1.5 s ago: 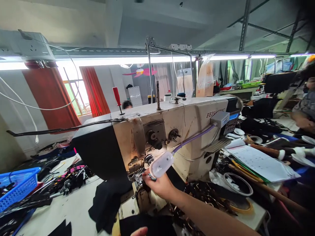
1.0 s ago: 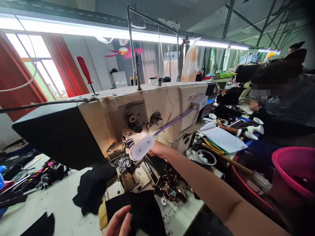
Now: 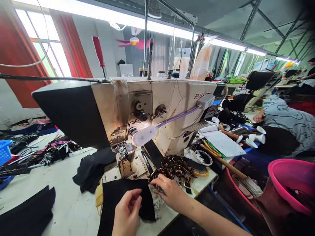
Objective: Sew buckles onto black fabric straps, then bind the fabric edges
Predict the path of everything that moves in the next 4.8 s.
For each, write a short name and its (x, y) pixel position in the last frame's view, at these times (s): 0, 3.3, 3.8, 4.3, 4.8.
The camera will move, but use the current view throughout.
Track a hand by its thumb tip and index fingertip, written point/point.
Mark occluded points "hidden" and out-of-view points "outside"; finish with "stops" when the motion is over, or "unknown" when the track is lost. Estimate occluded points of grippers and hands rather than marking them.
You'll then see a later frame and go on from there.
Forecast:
metal thread snips: (156, 188) (179, 110) (169, 132) (167, 120) (186, 134)
black fabric piece: (125, 202) (125, 202) (125, 202) (125, 202) (123, 209)
right hand: (158, 193)/(152, 189) (170, 113)/(167, 114) (170, 122)/(164, 119) (159, 119)/(166, 116) (165, 133)/(171, 133)

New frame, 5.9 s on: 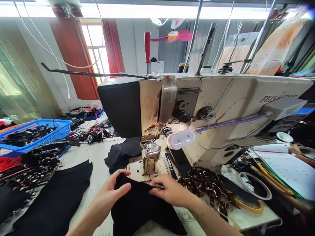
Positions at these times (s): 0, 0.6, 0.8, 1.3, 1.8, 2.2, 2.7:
metal thread snips: (158, 187) (157, 202) (155, 201) (154, 197) (151, 199) (152, 197) (154, 196)
black fabric piece: (143, 208) (127, 220) (126, 224) (133, 225) (138, 226) (140, 225) (143, 226)
left hand: (130, 180)/(129, 176) (118, 185)/(120, 181) (136, 204)/(139, 192) (144, 201)/(142, 202) (143, 199)/(144, 200) (143, 201)/(143, 202) (145, 204)/(146, 205)
right hand: (152, 195)/(151, 194) (147, 214)/(145, 207) (145, 212)/(142, 207) (145, 189)/(147, 198) (151, 199)/(149, 199) stops

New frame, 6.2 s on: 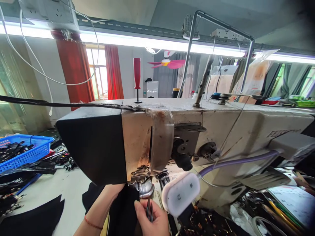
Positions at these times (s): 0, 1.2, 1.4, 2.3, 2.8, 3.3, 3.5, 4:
metal thread snips: (149, 210) outside outside hidden hidden hidden hidden (160, 190)
black fabric piece: (124, 213) outside outside (98, 152) hidden hidden hidden hidden
black fabric piece: (34, 220) (34, 220) (34, 220) (34, 220) (34, 220) outside outside outside
left hand: (134, 166)/(132, 160) outside outside (106, 125)/(109, 130) (67, 207)/(69, 209) (69, 208)/(66, 211) (107, 215)/(108, 219) (136, 201)/(130, 207)
right hand: (135, 199)/(136, 210) outside outside unknown

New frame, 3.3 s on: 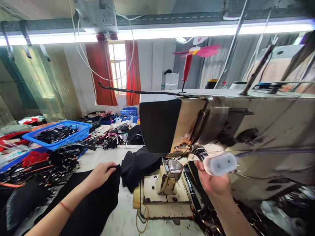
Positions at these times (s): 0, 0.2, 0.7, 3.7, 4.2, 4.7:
metal thread snips: hidden hidden (191, 170) (188, 182) stops
black fabric piece: (89, 203) (137, 204) (164, 191) (170, 182) (170, 184) (170, 174)
left hand: (119, 170)/(118, 172) (150, 178)/(150, 181) (171, 174)/(167, 177) unknown
right hand: (215, 159)/(213, 165) (201, 163)/(209, 169) (188, 166)/(185, 165) (181, 177)/(172, 174) (183, 177)/(174, 175) (183, 176)/(173, 173)

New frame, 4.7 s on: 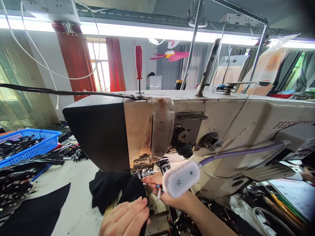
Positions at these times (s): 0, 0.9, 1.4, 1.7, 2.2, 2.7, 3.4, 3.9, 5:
metal thread snips: (159, 191) (159, 191) (159, 192) (162, 195) (155, 208) (145, 217) outside outside outside
black fabric piece: (132, 193) (130, 187) (124, 186) (121, 182) (125, 210) (119, 224) (119, 234) stops
left hand: (143, 218)/(147, 211) (138, 198)/(145, 196) (134, 188)/(142, 183) (132, 188)/(141, 183) (133, 194)/(136, 191) (129, 229)/(132, 229) outside outside outside
right hand: (155, 187)/(144, 184) (153, 187)/(146, 186) (153, 186)/(142, 183) (156, 191)/(143, 185) (159, 210)/(151, 199) (150, 221)/(144, 217) outside outside outside

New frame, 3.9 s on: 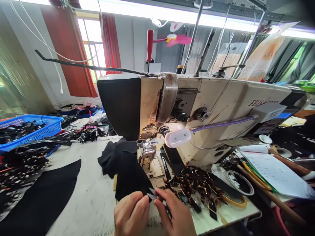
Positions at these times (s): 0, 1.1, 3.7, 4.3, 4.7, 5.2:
metal thread snips: (156, 195) (155, 194) hidden (155, 198) (162, 187) (157, 197)
black fabric piece: (45, 198) (45, 198) (70, 202) (115, 217) (114, 222) (116, 221)
left hand: (143, 199)/(148, 200) (145, 193)/(148, 199) (103, 168)/(106, 166) (143, 195)/(146, 196) (142, 196)/(145, 200) (143, 197)/(146, 202)

